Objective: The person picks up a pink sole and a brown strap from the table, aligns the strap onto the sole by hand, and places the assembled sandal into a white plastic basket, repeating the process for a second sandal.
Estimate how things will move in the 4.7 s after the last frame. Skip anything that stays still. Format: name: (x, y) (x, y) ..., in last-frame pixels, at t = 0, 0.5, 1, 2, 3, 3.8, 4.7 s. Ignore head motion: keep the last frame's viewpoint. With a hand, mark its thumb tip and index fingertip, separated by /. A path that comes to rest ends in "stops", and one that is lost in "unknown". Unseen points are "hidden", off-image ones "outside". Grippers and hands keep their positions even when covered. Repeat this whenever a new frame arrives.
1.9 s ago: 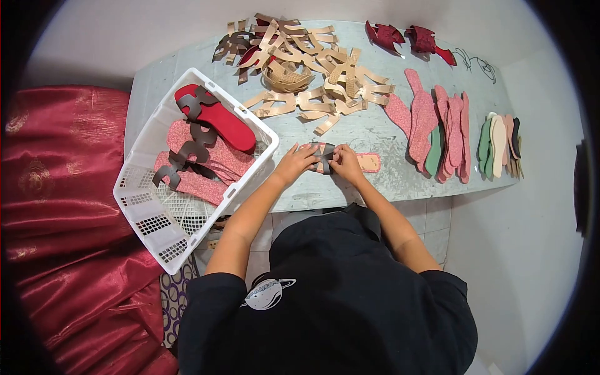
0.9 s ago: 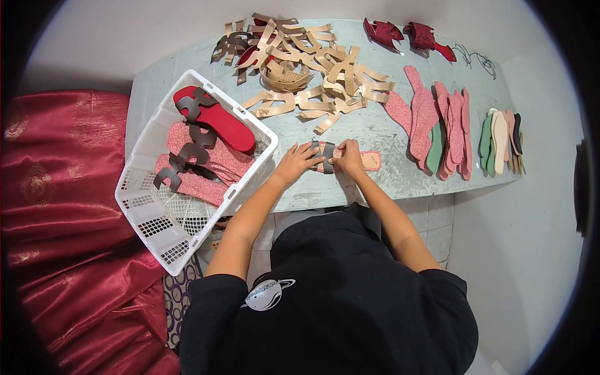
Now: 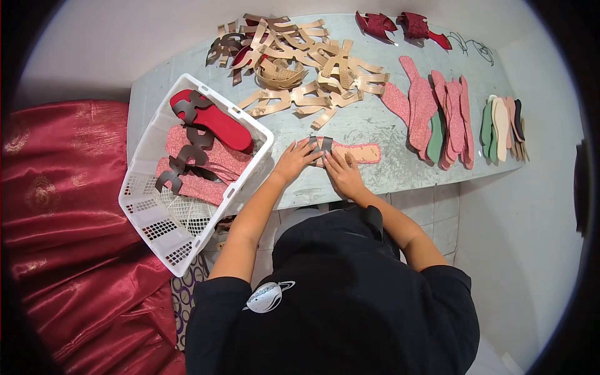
pink sandal with brown strap: (339, 153) (339, 152) (337, 151) (332, 126) (300, 146) (249, 170) (195, 158)
left hand: (311, 164)/(323, 153) (312, 165)/(315, 154) (312, 168)/(316, 154) (330, 131)/(331, 117) (275, 133)/(274, 127) (219, 168)/(208, 163) (156, 181)/(151, 184)
right hand: (334, 174)/(327, 160) (331, 173)/(327, 159) (330, 170)/(327, 158) (343, 132)/(349, 117) (302, 135)/(304, 107) (239, 166)/(234, 138) (195, 164)/(187, 155)

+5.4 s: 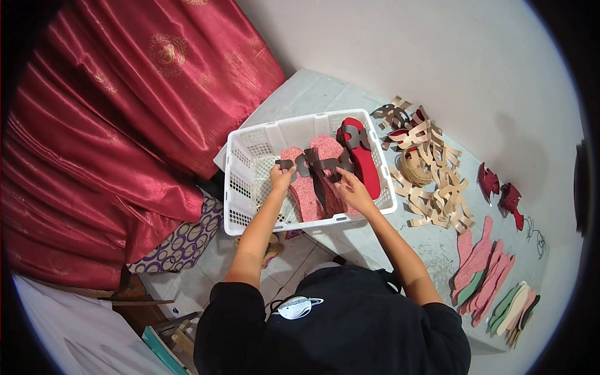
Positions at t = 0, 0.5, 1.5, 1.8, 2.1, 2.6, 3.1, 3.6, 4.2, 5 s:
pink sole: (473, 265) (473, 265) (473, 265) (473, 265) (473, 265) (473, 265) (473, 265) (473, 265) (474, 266) (473, 248)
left hand: (296, 167)/(289, 165) (292, 169)/(286, 167) (300, 169)/(290, 167) (299, 169)/(285, 165) (295, 175)/(282, 159) (300, 179)/(289, 160) (419, 215)/(426, 206) (451, 277)/(459, 273) (449, 282)/(455, 277) (466, 247)/(463, 248)
right hand: (337, 186)/(339, 170) (335, 186)/(338, 168) (333, 188)/(335, 171) (335, 188)/(336, 172) (335, 189)/(335, 173) (342, 193)/(342, 177) (432, 218)/(435, 208) (460, 289)/(457, 288) (457, 283)/(452, 283) (451, 271)/(448, 267)

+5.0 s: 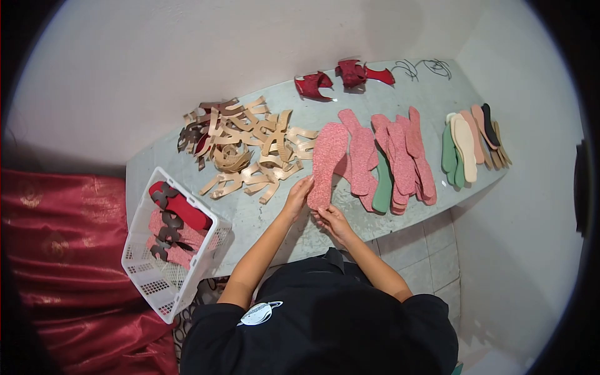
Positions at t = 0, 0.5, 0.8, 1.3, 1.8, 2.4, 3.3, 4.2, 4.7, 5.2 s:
pink sole: (325, 168) (281, 170) (258, 165) (236, 152) (236, 158) (241, 153) (235, 144) (240, 146) (243, 150) (253, 145)
red shoe upper: (202, 143) (202, 143) (202, 143) (202, 143) (204, 142) (186, 121) (293, 95) stops
red shoe upper: hidden hidden hidden (207, 114) (207, 114) (207, 114) (207, 114) (204, 115) (252, 76) (292, 83)
left hand: (310, 179)/(316, 178) (281, 181)/(285, 176) (258, 179)/(262, 172) (203, 151)/(200, 144) (195, 148)/(196, 147) (169, 104)/(170, 101) (203, 126)/(203, 125) (201, 116)/(194, 109) (231, 82)/(221, 67) (204, 129)/(199, 121)
right hand: (321, 209)/(317, 208) (292, 216)/(291, 215) (273, 199)/(272, 197) (248, 182)/(248, 179) (249, 184)/(249, 182) (252, 181)/(252, 178) (247, 171)/(247, 168) (250, 174)/(250, 170) (253, 177)/(252, 175) (261, 174)/(262, 172)

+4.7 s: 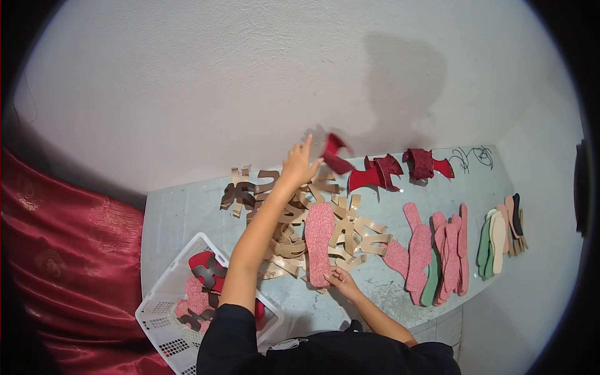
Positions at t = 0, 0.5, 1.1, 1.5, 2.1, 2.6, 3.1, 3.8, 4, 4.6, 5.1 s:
pink sole: (319, 244) (328, 239) (316, 243) (327, 250) (338, 284) (351, 292) (352, 298) (336, 294) (341, 293) (330, 303) (329, 306)
brown H-shaped strap: (238, 195) (238, 195) (235, 192) (236, 184) (321, 248) (337, 280) (341, 289) (319, 296) (298, 287) (306, 280) (311, 294)
red shoe upper: (335, 154) (367, 167) stops
left hand: (318, 162)/(308, 137) (259, 195)/(255, 183) (243, 192)/(238, 186) (250, 193)/(230, 173) (280, 243)/(280, 227) (301, 275)/(289, 271) (306, 309)/(307, 301) (317, 311)/(316, 303) (295, 307)/(299, 298) (300, 305)/(302, 288) (308, 319)/(302, 311)
right hand: (326, 276)/(323, 271) (333, 271)/(332, 267) (324, 277)/(322, 270) (335, 287)/(333, 282) (347, 318)/(343, 310) (361, 320)/(356, 312) (363, 327)/(359, 321) (353, 329)/(348, 321) (354, 325)/(350, 318) (348, 334)/(343, 326) (347, 336)/(342, 328)

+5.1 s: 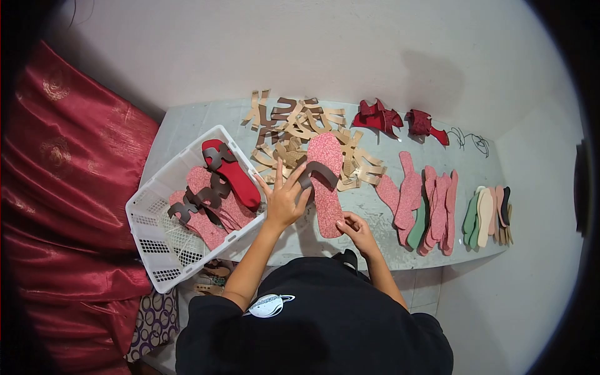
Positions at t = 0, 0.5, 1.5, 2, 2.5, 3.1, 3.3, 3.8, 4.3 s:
pink sole: (326, 186) (324, 187) (319, 190) (319, 190) (316, 189) (314, 191) (315, 190) (315, 194) (320, 195)
left hand: (306, 191)/(301, 185) (298, 183)/(305, 169) (292, 165)/(290, 155) (299, 167)/(290, 152) (293, 164)/(281, 152) (290, 167)/(280, 149) (287, 159)/(265, 120) (309, 178)/(312, 136) (320, 185)/(327, 138)
right hand: (339, 224)/(335, 217) (337, 226)/(333, 219) (336, 232)/(331, 222) (336, 234)/(332, 223) (334, 233)/(329, 220) (335, 234)/(329, 224) (337, 234)/(331, 223) (337, 236)/(331, 226) (342, 237)/(335, 226)

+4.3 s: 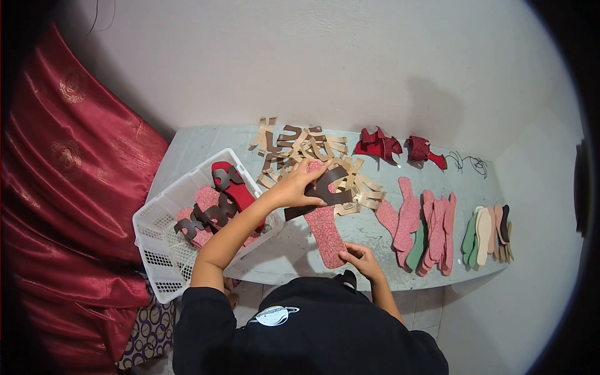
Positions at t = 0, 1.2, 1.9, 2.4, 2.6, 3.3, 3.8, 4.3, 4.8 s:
pink sole: (322, 216) (323, 213) (322, 216) (321, 218) (320, 222) (340, 235) (334, 252) (332, 254) (330, 255)
brown H-shaped strap: (319, 192) (319, 188) (317, 190) (316, 193) (312, 202) (328, 222) (319, 257) stops
left hand: (322, 206)/(329, 163) (322, 199)/(312, 180) (319, 203)/(311, 185) (319, 202)/(308, 170) (316, 207)/(306, 162) (322, 233)/(312, 223) (313, 258)/(312, 259) (311, 262)/(311, 259) (307, 274)/(311, 263)
right hand: (341, 255)/(336, 245) (344, 252)/(339, 241) (343, 253)/(338, 241) (344, 254)/(338, 242) (348, 254)/(341, 242) (370, 251)/(365, 245) (353, 268)/(349, 255) (334, 273)/(323, 263) (334, 271)/(324, 261)

